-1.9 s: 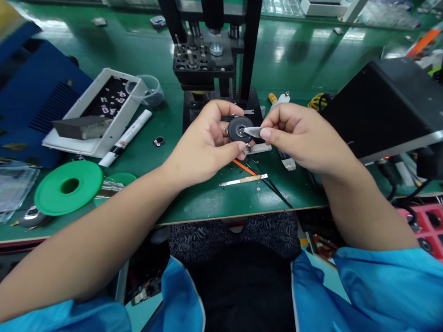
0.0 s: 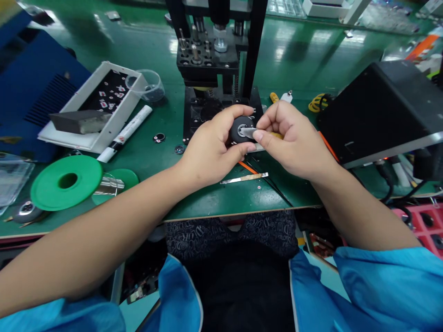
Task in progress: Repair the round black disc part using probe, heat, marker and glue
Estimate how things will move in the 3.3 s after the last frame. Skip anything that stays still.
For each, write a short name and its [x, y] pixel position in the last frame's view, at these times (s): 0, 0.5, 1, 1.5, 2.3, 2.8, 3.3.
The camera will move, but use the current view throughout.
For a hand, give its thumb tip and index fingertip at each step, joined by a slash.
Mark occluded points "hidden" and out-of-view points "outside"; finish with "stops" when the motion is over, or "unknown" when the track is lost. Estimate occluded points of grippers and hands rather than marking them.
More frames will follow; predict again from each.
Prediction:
round black disc part: [242, 130] [244, 135] [243, 136] [244, 140] [224, 106] [231, 113] [242, 125]
yellow-handled metal blade probe: [253, 133] [253, 136] [254, 135] [258, 140] [255, 146] [250, 137] [254, 131]
left hand: [251, 149]/[253, 116] [252, 154]/[259, 127] [247, 150]/[255, 125] [246, 149]/[257, 126] [245, 119]/[231, 91] [238, 124]/[236, 98] [253, 138]/[250, 99]
right hand: [242, 135]/[259, 131] [247, 139]/[260, 135] [252, 134]/[257, 137] [239, 143]/[257, 139] [239, 155]/[256, 147] [245, 140]/[254, 138] [245, 130]/[257, 131]

